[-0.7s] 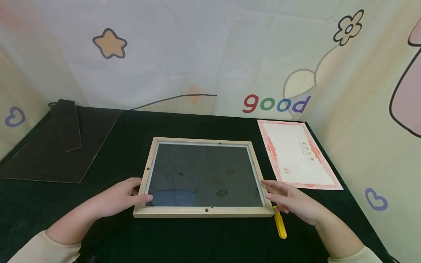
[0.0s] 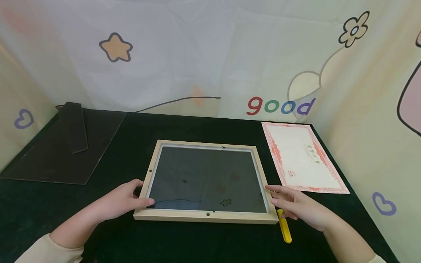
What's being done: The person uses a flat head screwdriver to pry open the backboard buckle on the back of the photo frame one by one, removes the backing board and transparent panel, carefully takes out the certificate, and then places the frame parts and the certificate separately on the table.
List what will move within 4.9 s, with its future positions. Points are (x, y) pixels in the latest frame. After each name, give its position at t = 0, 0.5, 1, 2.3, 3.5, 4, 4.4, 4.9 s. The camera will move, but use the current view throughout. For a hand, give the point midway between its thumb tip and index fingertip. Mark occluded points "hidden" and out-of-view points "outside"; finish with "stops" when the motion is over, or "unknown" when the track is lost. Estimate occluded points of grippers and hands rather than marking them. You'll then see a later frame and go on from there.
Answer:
light wooden photo frame: (207, 180) (204, 184) (205, 184) (205, 187) stops
transparent panel: (207, 179) (204, 181) (205, 182) (205, 185) (196, 181) (189, 180) (190, 164) (199, 152)
left hand: (157, 190) (156, 183) (154, 187) (159, 189) (150, 185) (136, 183) (141, 173) (160, 159)
right hand: (267, 188) (266, 195) (265, 196) (266, 197) (263, 204) stops

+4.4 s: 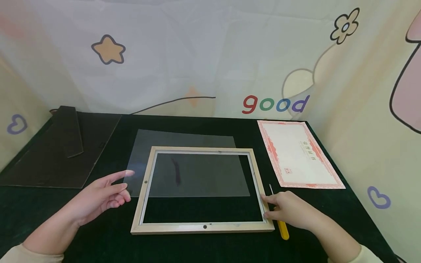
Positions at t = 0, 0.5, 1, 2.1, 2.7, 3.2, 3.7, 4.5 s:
transparent panel: (186, 164) (196, 152) (199, 145) (201, 134) stops
left hand: (137, 175) (156, 160) (162, 151) (163, 142) (165, 144) (159, 158) (157, 177) unknown

